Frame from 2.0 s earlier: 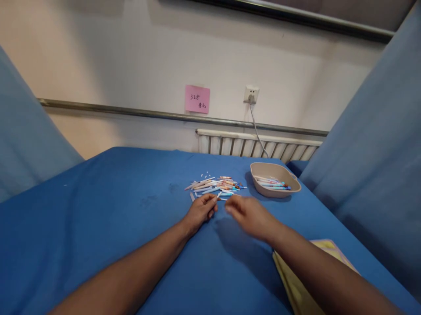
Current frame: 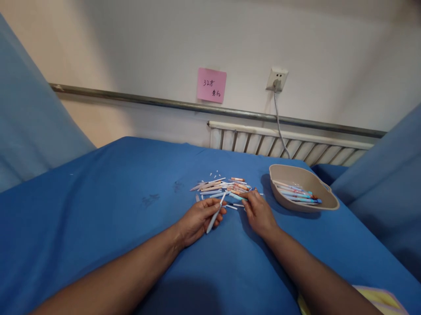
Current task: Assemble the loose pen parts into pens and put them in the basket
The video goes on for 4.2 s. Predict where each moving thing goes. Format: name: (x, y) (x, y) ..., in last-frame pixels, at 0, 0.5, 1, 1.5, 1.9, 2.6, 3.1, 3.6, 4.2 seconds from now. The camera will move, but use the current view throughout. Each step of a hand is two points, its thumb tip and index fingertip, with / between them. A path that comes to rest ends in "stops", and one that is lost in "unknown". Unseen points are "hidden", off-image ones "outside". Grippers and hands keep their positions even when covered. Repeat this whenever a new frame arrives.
light blue pen lower barrel: (213, 220) (218, 215) (222, 220) (219, 223) (219, 225) stops
blue pen upper barrel with teal end: (237, 197) (243, 200) (237, 211) (236, 215) (236, 221) (239, 221) stops
left hand: (223, 205)/(226, 204) (227, 210)/(228, 209) (233, 221)/(233, 217) (233, 225)/(233, 220) (231, 227)/(235, 223) (232, 227)/(234, 221) (231, 230)/(233, 219) stops
right hand: (244, 201)/(239, 197) (249, 197)/(249, 207) (240, 206)/(241, 208) (238, 215)/(237, 214) (235, 216)/(240, 225) (231, 222)/(232, 219) (230, 224)/(233, 226) stops

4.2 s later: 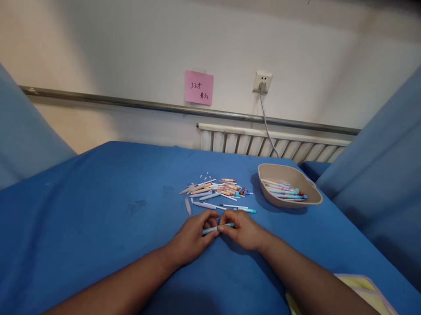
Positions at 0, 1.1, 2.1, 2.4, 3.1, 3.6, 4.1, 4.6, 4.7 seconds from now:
light blue pen lower barrel: (209, 230) (209, 223) (211, 221) (210, 221) (210, 222) (211, 223) (212, 224) (202, 235) (202, 237)
blue pen upper barrel with teal end: (226, 226) (225, 216) (222, 213) (222, 212) (222, 213) (222, 214) (223, 215) (220, 211) (219, 211)
left hand: (220, 230)/(222, 221) (219, 224)/(223, 222) (219, 221)/(222, 223) (218, 220)/(222, 220) (219, 219)/(219, 227) (221, 222)/(222, 224) (221, 222)/(220, 229) (218, 217)/(220, 223) (217, 215)/(219, 222)
right hand: (219, 229)/(221, 230) (247, 200)/(243, 193) (234, 198)/(231, 199) (234, 199)/(231, 198) (230, 203)/(229, 199) (230, 203)/(231, 201) (228, 205)/(233, 207) (219, 225)/(221, 219) (219, 226)/(221, 221)

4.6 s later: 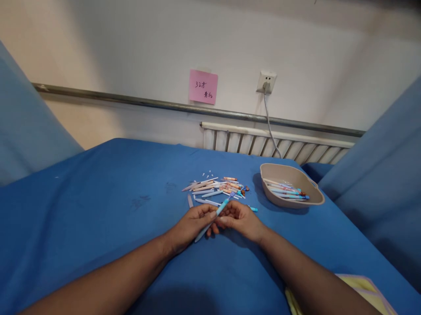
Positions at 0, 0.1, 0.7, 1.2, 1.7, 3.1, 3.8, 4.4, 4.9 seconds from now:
light blue pen lower barrel: (204, 230) (204, 232) (208, 223) (277, 175) (280, 181) hidden hidden hidden hidden
blue pen upper barrel with teal end: (222, 207) (221, 207) (216, 198) (289, 159) (296, 181) hidden hidden hidden hidden
small dark blue pen topper: (232, 195) (229, 196) (221, 185) (300, 148) (306, 180) hidden hidden hidden hidden
white pen refill: hidden hidden hidden hidden hidden (215, 201) (215, 201) (217, 207) (223, 198)
left hand: (219, 213)/(221, 219) (219, 211)/(220, 218) (219, 205)/(218, 207) (291, 167)/(285, 167) (289, 182)/(287, 181) (191, 187)/(190, 186) (191, 202)/(197, 202) (198, 207)/(196, 207) (204, 201)/(205, 201)
right hand: (221, 221)/(222, 215) (220, 222)/(223, 217) (222, 219)/(223, 215) (219, 213)/(219, 210) (222, 211)/(218, 211) (222, 215)/(223, 213) (227, 215)/(222, 209) (229, 212)/(226, 210) (234, 202)/(232, 204)

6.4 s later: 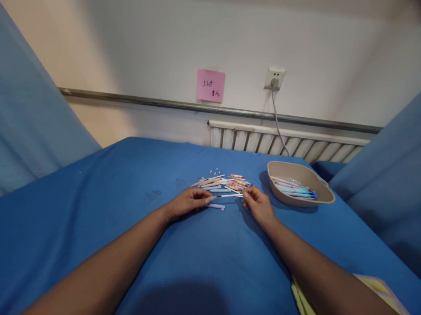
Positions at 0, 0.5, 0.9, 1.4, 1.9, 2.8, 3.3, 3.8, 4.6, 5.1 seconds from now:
pale pink pen lower barrel: (210, 199) (218, 211) (218, 216) (216, 199) (216, 198) (217, 204) (219, 209) (219, 208) (211, 194) (209, 198)
white pen refill: (231, 196) (227, 207) (231, 207) (223, 191) (224, 188) (226, 203) hidden hidden (218, 187) (216, 187)
light blue pen upper barrel: hidden hidden hidden (251, 202) (247, 203) (241, 201) (236, 207) (235, 205) (246, 205) (245, 209)
left hand: (214, 201)/(215, 204) (221, 208)/(225, 215) (224, 211)/(228, 219) (220, 200)/(219, 203) (220, 198)/(220, 200) (223, 207)/(223, 207) (226, 212)/(227, 211) (225, 210)/(228, 209) (216, 194)/(217, 193) (215, 192)/(215, 193)
right hand: (243, 193)/(243, 197) (234, 201)/(228, 203) (231, 205)/(228, 203) (253, 192)/(255, 194) (250, 204)/(248, 204) (241, 200)/(238, 202) (235, 208)/(233, 207) (237, 206)/(235, 207) (246, 205)/(245, 205) (250, 197)/(249, 200)

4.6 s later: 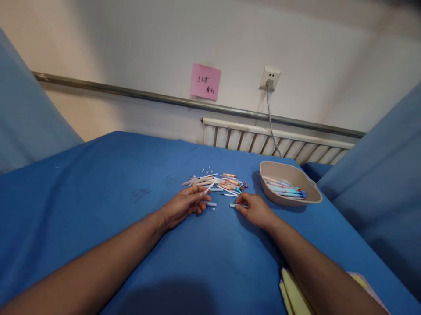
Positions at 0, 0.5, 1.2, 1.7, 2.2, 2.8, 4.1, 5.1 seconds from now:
pale pink pen lower barrel: (203, 194) (200, 198) (198, 197) (199, 196) (200, 198) (207, 200) (211, 208) (213, 211)
white pen refill: (210, 186) (208, 186) (206, 183) (207, 183) (208, 186) (215, 194) hidden hidden
pink patterned pen upper barrel: hidden hidden hidden hidden hidden (244, 184) (226, 206) (227, 210)
left hand: (208, 194)/(209, 193) (207, 192)/(207, 193) (205, 190)/(204, 193) (206, 191)/(204, 194) (208, 191)/(206, 197) (213, 201)/(210, 202) (218, 213)/(216, 212) (219, 214)/(220, 213)
right hand: (238, 205)/(237, 205) (242, 198)/(242, 200) (238, 199)/(233, 188) (237, 198)/(234, 196) (239, 199)/(236, 198) (244, 188)/(243, 186) (234, 201)/(231, 201) (226, 214)/(224, 207)

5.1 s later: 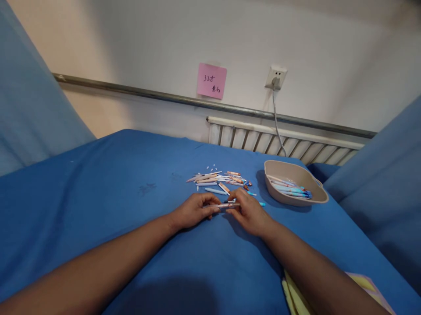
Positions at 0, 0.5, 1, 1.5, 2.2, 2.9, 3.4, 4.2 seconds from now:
pale pink pen lower barrel: (216, 207) (216, 207) (216, 207) (216, 206) (215, 205) (218, 204) (216, 200) (267, 162)
pink patterned pen upper barrel: (230, 206) (229, 206) (227, 206) (227, 205) (230, 202) (232, 203) (232, 197) (282, 167)
left hand: (222, 210)/(222, 209) (221, 210)/(223, 209) (221, 210)/(223, 209) (221, 210)/(222, 208) (221, 207)/(221, 206) (221, 206)/(221, 207) (214, 190)/(218, 199) (219, 197)/(218, 198)
right hand: (229, 209)/(227, 203) (230, 209)/(229, 205) (230, 207)/(230, 208) (230, 205)/(230, 203) (231, 206)/(230, 203) (231, 202)/(230, 204) (240, 189)/(241, 196) (280, 171)/(273, 167)

